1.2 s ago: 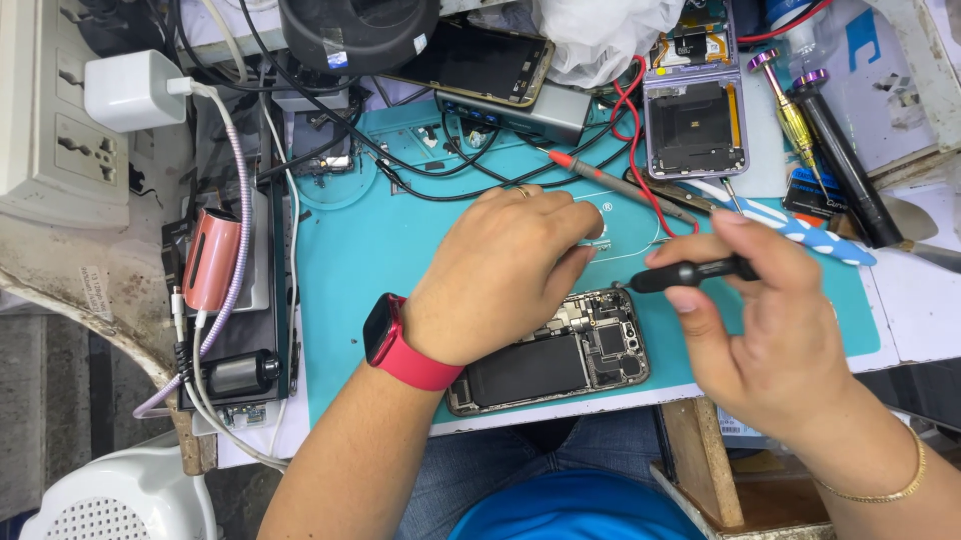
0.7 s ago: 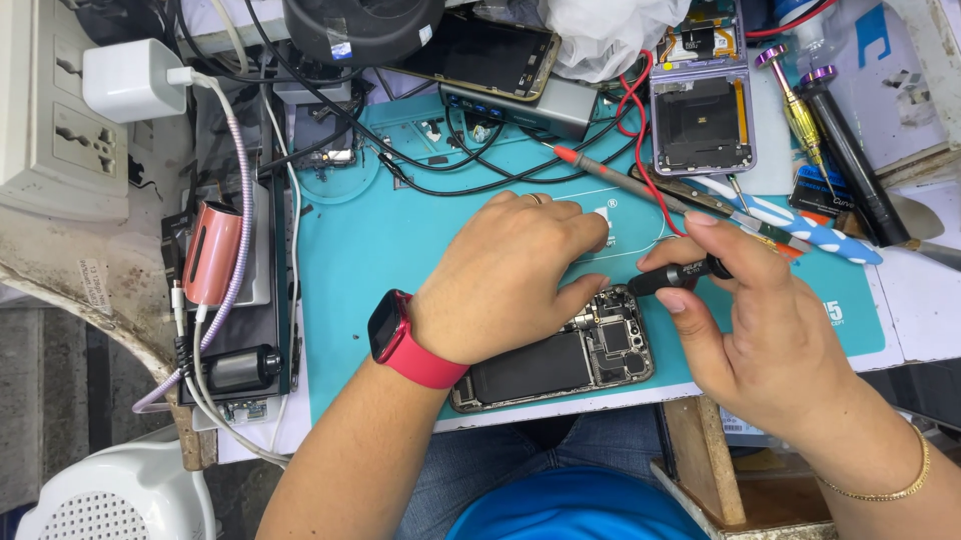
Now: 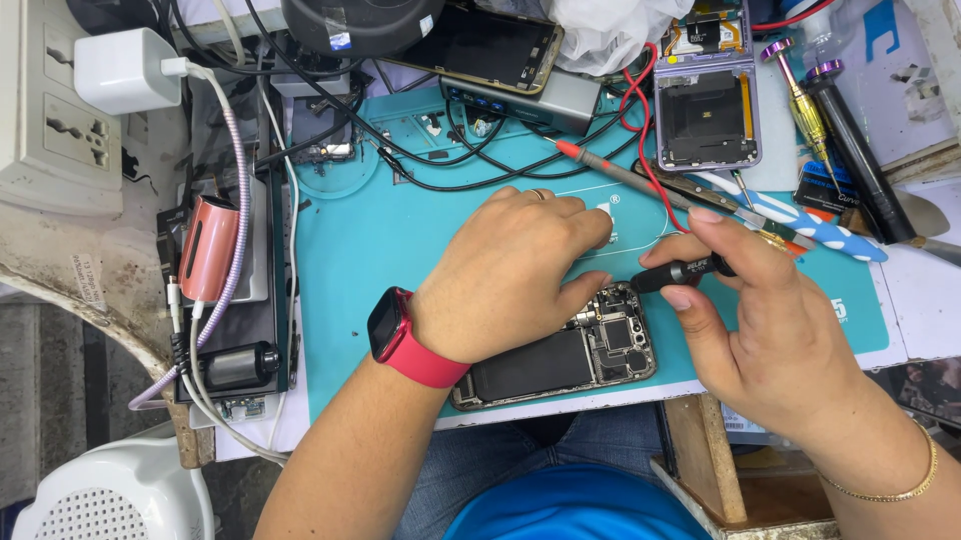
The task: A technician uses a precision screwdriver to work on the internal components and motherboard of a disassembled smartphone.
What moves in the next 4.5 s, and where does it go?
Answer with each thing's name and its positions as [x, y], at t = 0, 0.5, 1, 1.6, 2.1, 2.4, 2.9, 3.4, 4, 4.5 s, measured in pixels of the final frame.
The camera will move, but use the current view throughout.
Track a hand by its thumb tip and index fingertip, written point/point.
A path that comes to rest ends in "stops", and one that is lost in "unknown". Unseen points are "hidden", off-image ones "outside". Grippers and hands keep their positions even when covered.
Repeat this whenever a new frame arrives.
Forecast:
black precision screwdriver: [680, 272] [674, 275] [658, 286] [663, 282] [657, 284] [660, 282] [663, 280] [662, 286] [660, 291] [664, 294]
right hand: [677, 293]/[699, 221] [678, 295]/[688, 224] [665, 302]/[663, 252] [657, 305]/[673, 241] [660, 306]/[667, 250] [664, 298]/[670, 245] [675, 296]/[673, 240] [682, 294]/[676, 242] [678, 303]/[675, 252] [692, 298]/[683, 254]

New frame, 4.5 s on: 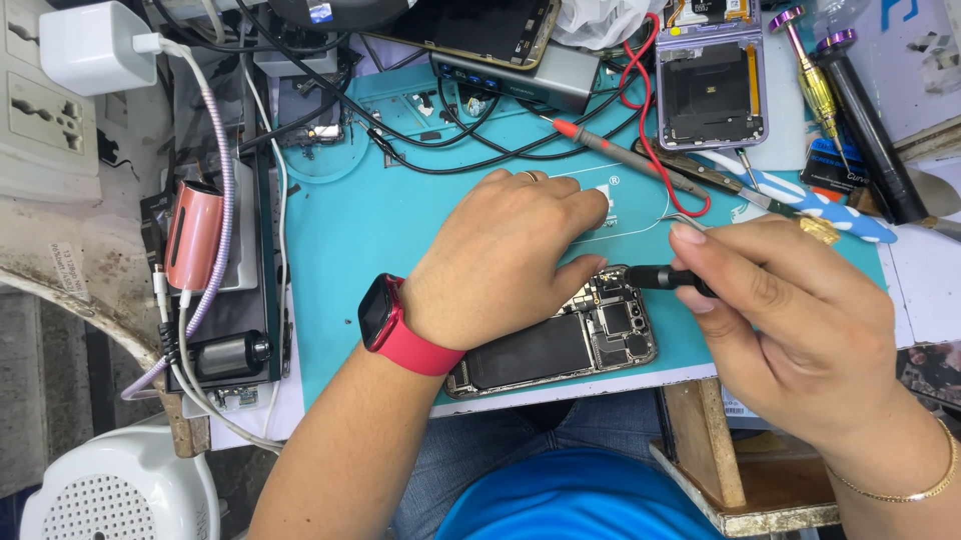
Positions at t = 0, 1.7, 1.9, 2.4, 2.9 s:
black precision screwdriver: [665, 279] [700, 283] stops
smartphone with photo lock screen: [932, 374] [932, 374] [918, 395] [931, 428] hidden
left hand: [600, 264]/[575, 237] [597, 249]/[574, 236] [597, 243]/[573, 233] [592, 236]/[568, 231] [737, 515]/[774, 294]
right hand: [694, 283]/[686, 238] [893, 427]/outside [868, 407]/[896, 337] [933, 426]/[910, 344] [903, 491]/[893, 394]

